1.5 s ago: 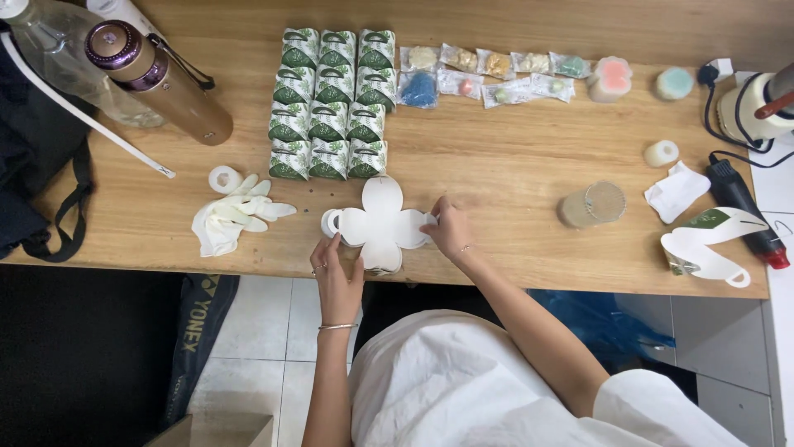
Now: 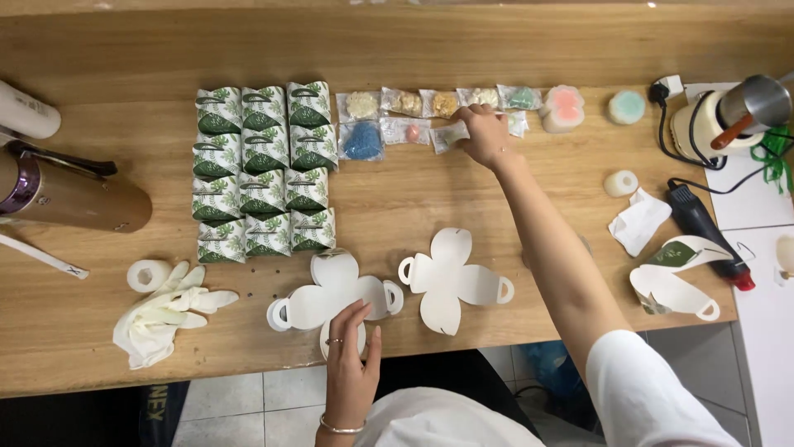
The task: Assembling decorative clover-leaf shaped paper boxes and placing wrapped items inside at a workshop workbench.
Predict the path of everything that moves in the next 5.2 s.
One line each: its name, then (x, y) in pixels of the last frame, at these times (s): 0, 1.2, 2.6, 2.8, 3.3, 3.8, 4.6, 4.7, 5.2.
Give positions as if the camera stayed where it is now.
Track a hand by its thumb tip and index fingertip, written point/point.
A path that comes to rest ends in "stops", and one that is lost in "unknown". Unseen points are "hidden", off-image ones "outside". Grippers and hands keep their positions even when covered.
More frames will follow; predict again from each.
clover-shaped paper box with green leaf print: (448, 279) (448, 279) (436, 282) (442, 291) (448, 294) (457, 298) (465, 291) stops
wrapped pale green item: (452, 135) (447, 287) hidden hidden hidden hidden hidden hidden hidden
left hand: (375, 332)/(367, 307) (407, 291)/(389, 263) (441, 313)/(427, 277) (429, 289)/(404, 256) (440, 288)/(441, 277) (454, 295)/(458, 284) (453, 293)/(448, 287) (456, 297)/(452, 285) (456, 293)/(458, 284)
right hand: (456, 148)/(458, 121) (465, 283)/(482, 257) (442, 294)/(449, 290) (463, 287)/(466, 286) (454, 291)/(457, 289) (468, 290)/(469, 286) (493, 293)/(491, 284) (510, 287)/(512, 279) (477, 305)/(479, 285)

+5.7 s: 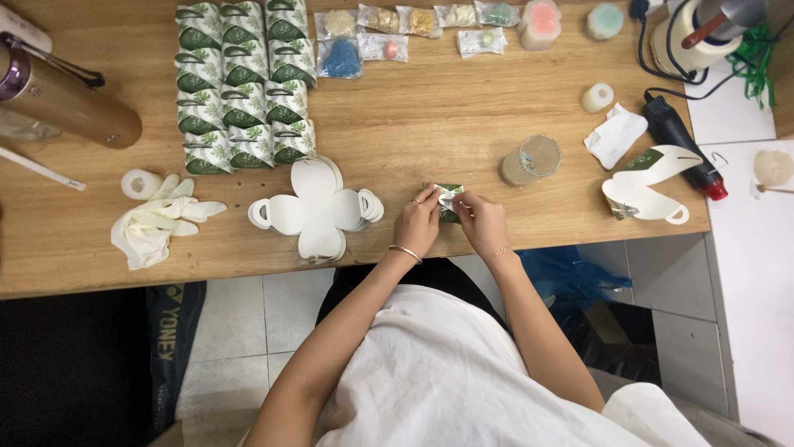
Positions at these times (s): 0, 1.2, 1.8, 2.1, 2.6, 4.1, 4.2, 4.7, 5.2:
clover-shaped paper box with green leaf print: (448, 202) (222, 201) (166, 221) (171, 200) stops
clover-shaped paper box with green leaf print: (318, 211) (318, 211) (318, 211) (318, 211) (299, 223) (369, 171) stops
wrapped pale green item: (481, 41) (481, 41) (481, 41) (481, 41) (481, 41) (481, 41) (457, 66) (452, 83) (405, 116)
left hand: (438, 205)/(439, 188) (266, 296)/(271, 290) (221, 304)/(223, 296) (239, 277)/(219, 261) (262, 277)/(248, 259) (309, 259)/(316, 251) (317, 257)/(323, 248) (330, 259)/(335, 250) (341, 215)/(341, 204)
right hand: (454, 205)/(455, 198) (221, 187)/(213, 181) (153, 222)/(147, 208) (266, 255)/(266, 233) (293, 264)/(299, 258) (443, 82)/(446, 74) (455, 53)/(458, 39) (452, 78)/(449, 52) (395, 116)/(408, 99)

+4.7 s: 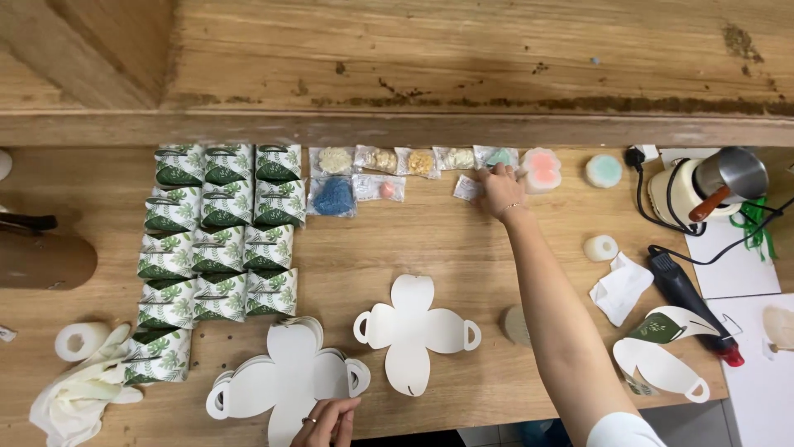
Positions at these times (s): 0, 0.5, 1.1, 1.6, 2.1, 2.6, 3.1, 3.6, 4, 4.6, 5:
clover-shaped paper box with green leaf print: (411, 330) (411, 330) (421, 334) (424, 318) (422, 319) (424, 325) (425, 340) (427, 354) (427, 360) (434, 360) (440, 358)
wrapped pale green item: (470, 189) (434, 248) (416, 335) (425, 319) hidden hidden hidden hidden hidden hidden hidden
left hand: (348, 411)/(355, 398) (379, 397)/(379, 379) (387, 341)/(361, 305) (420, 330)/(386, 284) (416, 328)/(394, 288) (411, 336)/(409, 301) (413, 343)/(400, 304) (425, 344)/(424, 331) (422, 349)/(423, 341) (417, 350)/(419, 342) (422, 353)/(428, 344)
right hand: (479, 199)/(477, 173) (434, 261)/(448, 241) (425, 340)/(441, 309) (447, 328)/(456, 316) (427, 341)/(427, 323) (431, 350)/(428, 326) (445, 339)/(447, 333) (438, 344)/(436, 339) (438, 345)/(438, 337) (435, 354)/(437, 337) (437, 355)/(440, 336)

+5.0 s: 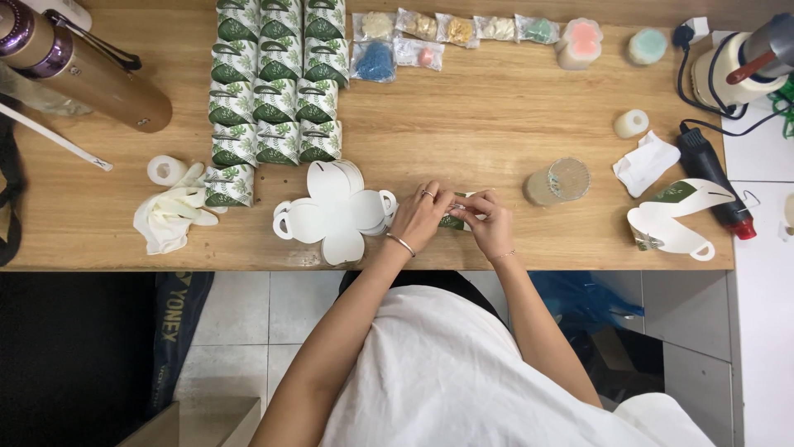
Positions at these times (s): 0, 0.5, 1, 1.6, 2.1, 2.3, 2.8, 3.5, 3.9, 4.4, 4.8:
clover-shaped paper box with green leaf print: (455, 212) (456, 211) (454, 208) (457, 207) (447, 207) (443, 212) (454, 201) (260, 196) (257, 189) stops
clover-shaped paper box with green leaf print: (335, 215) (335, 215) (335, 215) (335, 215) (335, 215) (335, 215) (335, 215) (335, 215) (336, 219) (347, 195) (413, 190)
left hand: (439, 210)/(445, 200) (433, 209)/(444, 199) (449, 209)/(446, 200) (444, 209)/(453, 190) (439, 199)/(436, 186) (439, 197)/(435, 194) (408, 233)/(406, 228) (275, 266)/(256, 252) (281, 238)/(268, 239) (310, 228)/(304, 227) (376, 200)/(366, 186)
right hand: (453, 212)/(456, 196) (465, 208)/(470, 195) (465, 218)/(474, 194) (460, 214)/(464, 198) (444, 212)/(445, 200) (442, 212)/(445, 201) (461, 201)/(461, 194) (252, 194)/(244, 185) (356, 200)/(368, 181) (393, 186)/(400, 185) (475, 174)/(476, 173)

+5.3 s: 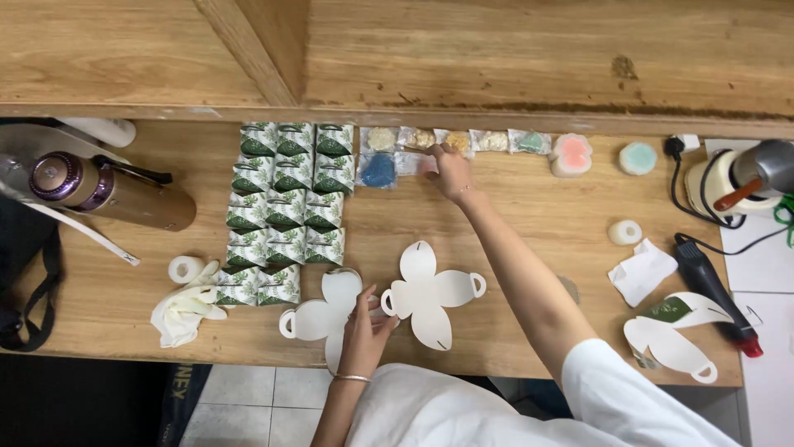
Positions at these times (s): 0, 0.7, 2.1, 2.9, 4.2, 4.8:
clover-shaped paper box with green leaf print: (424, 294) (416, 288) (434, 290) (425, 289) (446, 288) (448, 287)
wrapped small pink item: (417, 164) (416, 239) hidden hidden hidden hidden
left hand: (395, 319)/(373, 287) (386, 292)/(366, 271) (434, 294)/(429, 280) (409, 280)/(397, 249) (437, 286)/(435, 276) (437, 286)/(435, 281)
right hand: (429, 172)/(432, 153) (430, 242)/(440, 227) (447, 298)/(450, 294) (445, 295)/(447, 290) (444, 287)/(444, 272) (449, 290)/(450, 277)

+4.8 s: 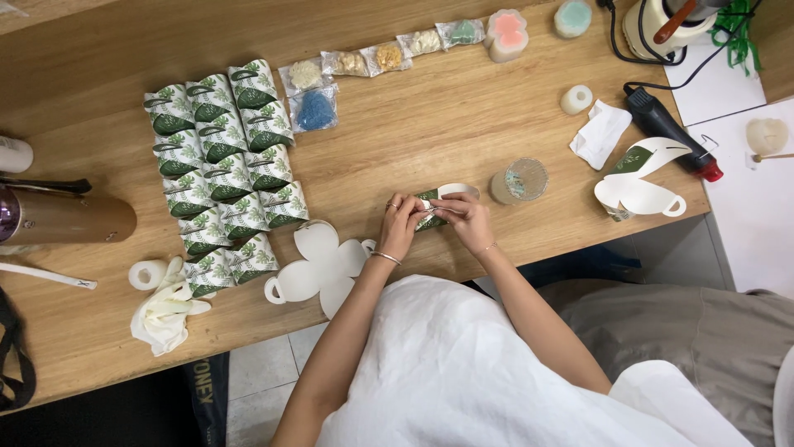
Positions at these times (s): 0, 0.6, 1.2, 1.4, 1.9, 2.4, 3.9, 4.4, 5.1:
clover-shaped paper box with green leaf print: (434, 207) (432, 205) (428, 208) (427, 209) (430, 210) (428, 208) (297, 236) (314, 227) (314, 227)
stack of flat white clover box blanks: (325, 269) (325, 269) (325, 269) (325, 269) (325, 269) (325, 269) (311, 298) (315, 281) (352, 258)
left hand: (424, 211)/(420, 207) (423, 210)/(416, 206) (426, 212)/(420, 205) (427, 213)/(421, 206) (426, 216)/(421, 207) (421, 208)/(422, 207) (311, 290)/(308, 292) (310, 298)/(306, 289) (342, 287)/(325, 253)
right hand: (436, 211)/(434, 198) (477, 198)/(481, 191) (440, 219)/(435, 203) (438, 218)/(432, 202) (434, 218)/(431, 205) (429, 213)/(427, 206) (274, 249)/(269, 245) (294, 241)/(291, 222) (418, 228)/(429, 229)

